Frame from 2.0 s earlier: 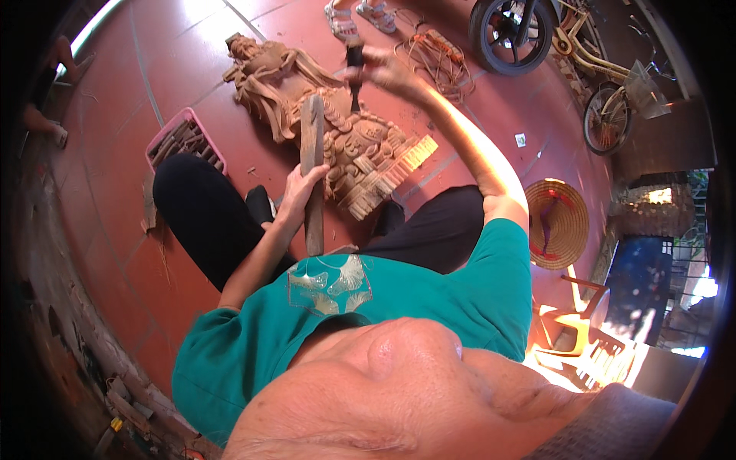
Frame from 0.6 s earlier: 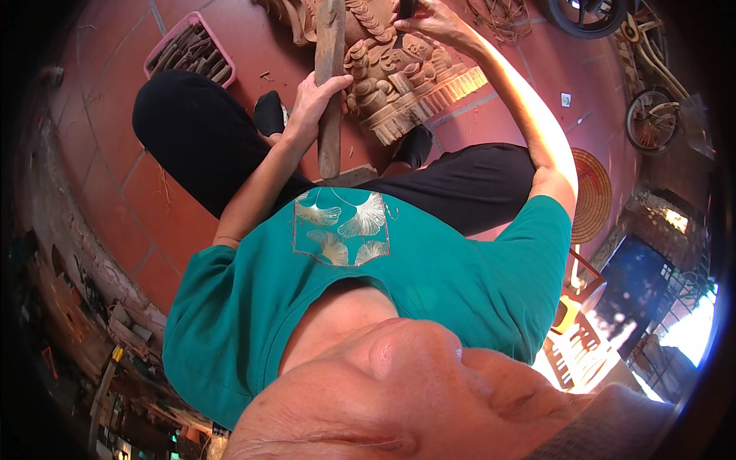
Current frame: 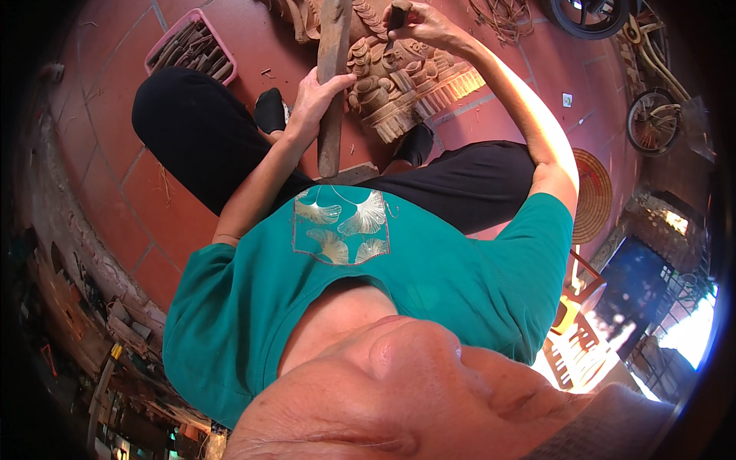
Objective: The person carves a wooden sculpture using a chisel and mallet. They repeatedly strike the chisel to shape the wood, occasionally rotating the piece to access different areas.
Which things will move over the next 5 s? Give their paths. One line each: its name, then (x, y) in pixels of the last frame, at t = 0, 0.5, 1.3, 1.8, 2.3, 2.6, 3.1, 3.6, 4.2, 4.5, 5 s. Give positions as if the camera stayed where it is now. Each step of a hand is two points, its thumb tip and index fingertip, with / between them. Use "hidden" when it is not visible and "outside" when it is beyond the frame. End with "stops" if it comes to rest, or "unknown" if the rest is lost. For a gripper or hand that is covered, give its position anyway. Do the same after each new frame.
long wooden mallet stick: (332, 71) (333, 68) (339, 64) (346, 64) (337, 64) (338, 65) (341, 62) (336, 64) (337, 52) (336, 57) (341, 60)
dark-handled chisel: (394, 25) (387, 31) (389, 29) (393, 25) (399, 20) (393, 24) (392, 27) (394, 17) (380, 26) (384, 25) (388, 28)
left hand: (354, 77)/(344, 75) (356, 77)/(342, 68) (363, 79)/(345, 54) (365, 81)/(343, 58) stops
right hand: (384, 32)/(379, 20) (382, 39)/(374, 25) (383, 38)/(372, 26) (381, 37)/(374, 26) (400, 30)/(393, 21) (394, 34)/(387, 25) (387, 33)/(377, 22) (399, 24)/(390, 14) (372, 43)/(360, 18) (371, 41)/(366, 27) (375, 41)/(368, 22)

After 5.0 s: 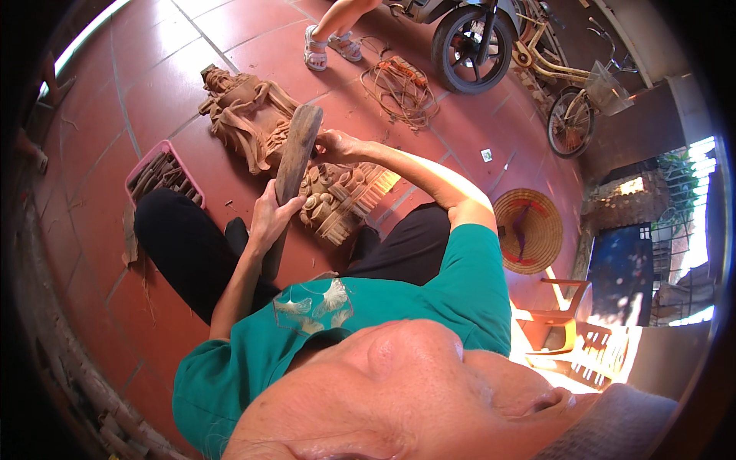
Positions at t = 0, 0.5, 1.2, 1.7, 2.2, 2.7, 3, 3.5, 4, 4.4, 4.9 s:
right hand: (312, 164)/(303, 149) (312, 164)/(309, 151) (310, 165)/(316, 151) (311, 164)/(309, 150) (311, 164)/(317, 152) (315, 165)/(301, 148) (312, 165)/(303, 151) (316, 148)/(311, 133) (311, 159)/(304, 145) (311, 160)/(306, 149) (308, 162)/(299, 149)

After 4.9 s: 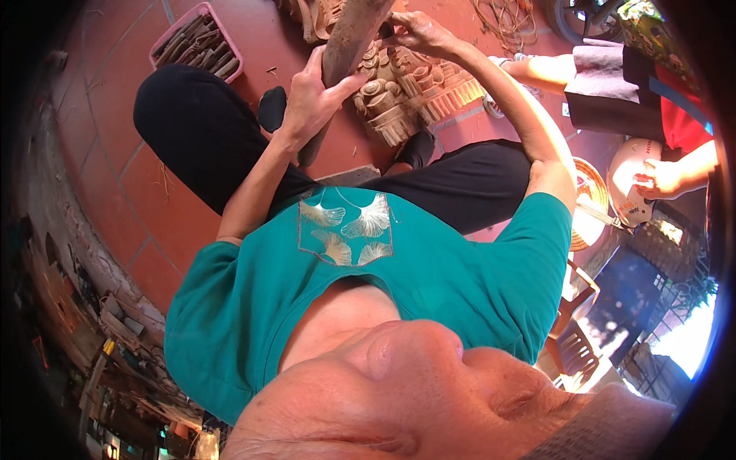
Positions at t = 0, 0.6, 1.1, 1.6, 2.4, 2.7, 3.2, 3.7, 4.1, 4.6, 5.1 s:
long wooden mallet stick: (339, 60) (313, 65) (320, 57) (314, 61) (330, 63) (332, 62) (332, 60) (333, 61) (330, 63) (323, 65) (337, 73)
dark-handled chisel: (385, 32) (377, 23) (396, 13) (390, 22) (373, 41) (371, 35) (388, 20) (372, 36) (369, 37) (406, 20) (431, 44)
left hand: (366, 76)/(342, 58) (338, 58)/(332, 60) (336, 49)/(332, 46) (335, 52)/(326, 57) (355, 70)/(339, 62) (353, 72)/(338, 60) (353, 72)/(338, 65) (353, 72)/(338, 63) (352, 74)/(336, 65) (348, 65)/(337, 66) (361, 73)/(352, 69)
right hand: (381, 41)/(372, 24) (375, 38)/(374, 24) (392, 26)/(386, 12) (385, 37)/(380, 24) (375, 52)/(365, 34) (370, 49)/(369, 32) (383, 37)/(383, 23) (370, 51)/(376, 37) (368, 51)/(371, 34) (402, 29)/(404, 15) (425, 21)/(425, 18)

